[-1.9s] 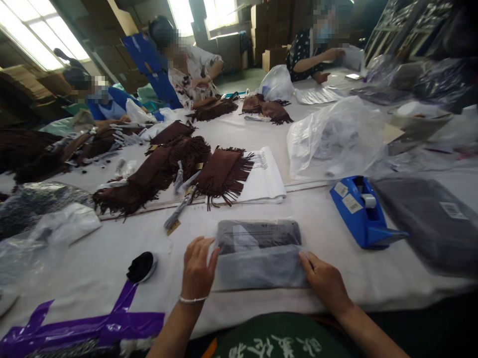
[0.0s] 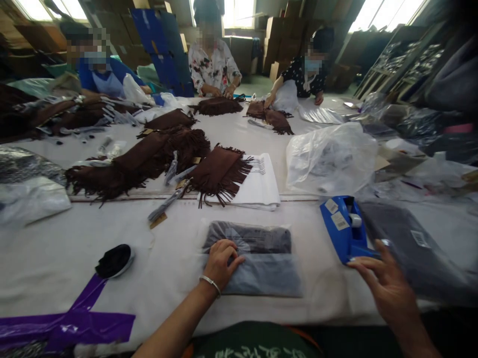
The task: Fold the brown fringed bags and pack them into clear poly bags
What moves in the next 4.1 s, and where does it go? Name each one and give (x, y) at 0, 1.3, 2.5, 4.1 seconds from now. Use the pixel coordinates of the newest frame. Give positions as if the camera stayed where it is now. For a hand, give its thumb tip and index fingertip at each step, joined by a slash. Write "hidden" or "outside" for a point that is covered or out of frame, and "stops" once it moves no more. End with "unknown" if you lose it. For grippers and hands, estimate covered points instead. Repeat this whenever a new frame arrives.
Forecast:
strip of clear tape: (350, 262) (261, 232) hidden hidden
left hand: (242, 259)/(236, 261) (240, 259)/(235, 263) (258, 287)/(264, 283) (207, 259)/(204, 265)
right hand: (356, 266)/(356, 250) (265, 242)/(272, 235) (270, 278)/(264, 261) (221, 252)/(222, 241)

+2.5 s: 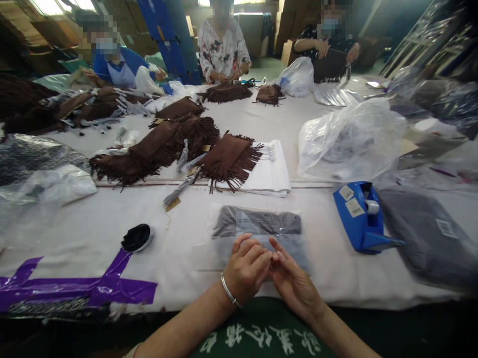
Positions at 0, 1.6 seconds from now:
left hand: (268, 262)/(274, 259) (219, 238)/(216, 243)
right hand: (280, 255)/(274, 240) (232, 232)/(232, 222)

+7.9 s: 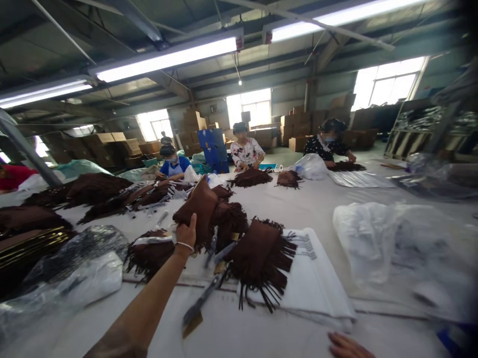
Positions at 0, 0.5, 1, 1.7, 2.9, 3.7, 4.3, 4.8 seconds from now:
brown fringed bag with tag: (197, 209) outside outside outside outside outside outside outside
left hand: (194, 219)/(195, 227) outside outside outside outside outside outside outside

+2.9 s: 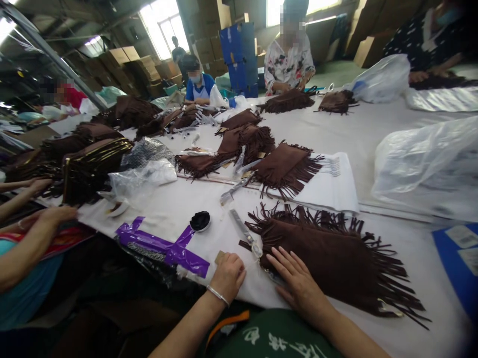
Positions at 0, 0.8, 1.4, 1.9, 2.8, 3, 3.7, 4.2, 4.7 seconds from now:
brown fringed bag with tag: (317, 259) (327, 259) (324, 261) (327, 261) (330, 262) (321, 258) (319, 258) stops
left hand: (243, 272)/(243, 273) (264, 242)/(269, 238) (233, 243)/(239, 240) (272, 300)/(259, 312) (267, 257)/(274, 246) (263, 242)/(270, 237) (240, 228)/(251, 230) (256, 229)/(259, 228) (263, 224)/(271, 219)
right hand: (287, 280)/(269, 258) (294, 254)/(285, 243) (294, 255)/(281, 243) (290, 270)/(286, 253) (305, 264)/(294, 255) (307, 263)/(294, 252) stops

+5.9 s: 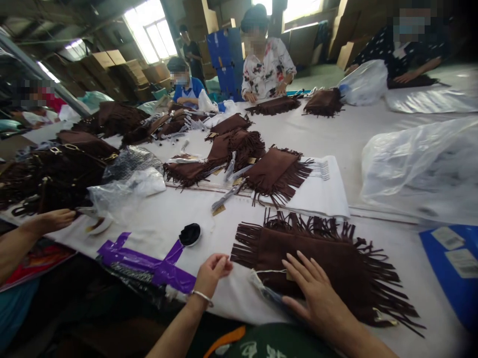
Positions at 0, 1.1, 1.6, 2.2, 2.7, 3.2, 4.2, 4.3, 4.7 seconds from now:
brown fringed bag with tag: (315, 271) (311, 271) (320, 275) (307, 265) (309, 264) (314, 269) (307, 266) (308, 265) (308, 259)
left hand: (226, 256)/(228, 258) (239, 234)/(258, 231) (295, 269)/(295, 246) (347, 315)/(372, 296) (349, 312)/(379, 312) (296, 261)/(306, 252) (273, 222)/(276, 233) (281, 229)/(282, 233) (290, 209)/(295, 226)
right hand: (288, 296)/(283, 264) (300, 295)/(275, 278) (308, 309)/(294, 280) (434, 353)/(386, 332) (420, 286)/(367, 265) (368, 270)/(350, 245) (342, 234)/(328, 239) (336, 240)/(324, 238) (325, 216)/(316, 231)

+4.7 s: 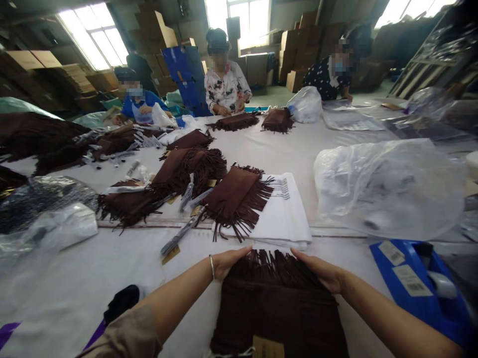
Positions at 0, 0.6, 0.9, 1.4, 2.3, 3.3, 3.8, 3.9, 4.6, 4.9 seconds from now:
brown fringed bag with tag: (278, 310) (278, 327) (283, 341) (283, 351) (282, 342) (279, 335) (278, 311) stops
left hand: (253, 247)/(260, 268) outside/(282, 320) outside/(276, 345) (182, 315)/(189, 293) (222, 331)/(231, 317) (181, 334)/(187, 316) (97, 330)/(109, 317) (108, 326)/(116, 320) (261, 248)/(269, 240) (265, 233)/(264, 235)
right hand: (289, 252)/(282, 274) outside/(285, 328) outside/(352, 330) (364, 318)/(340, 285) (342, 338)/(336, 331) outside/(336, 350) unknown

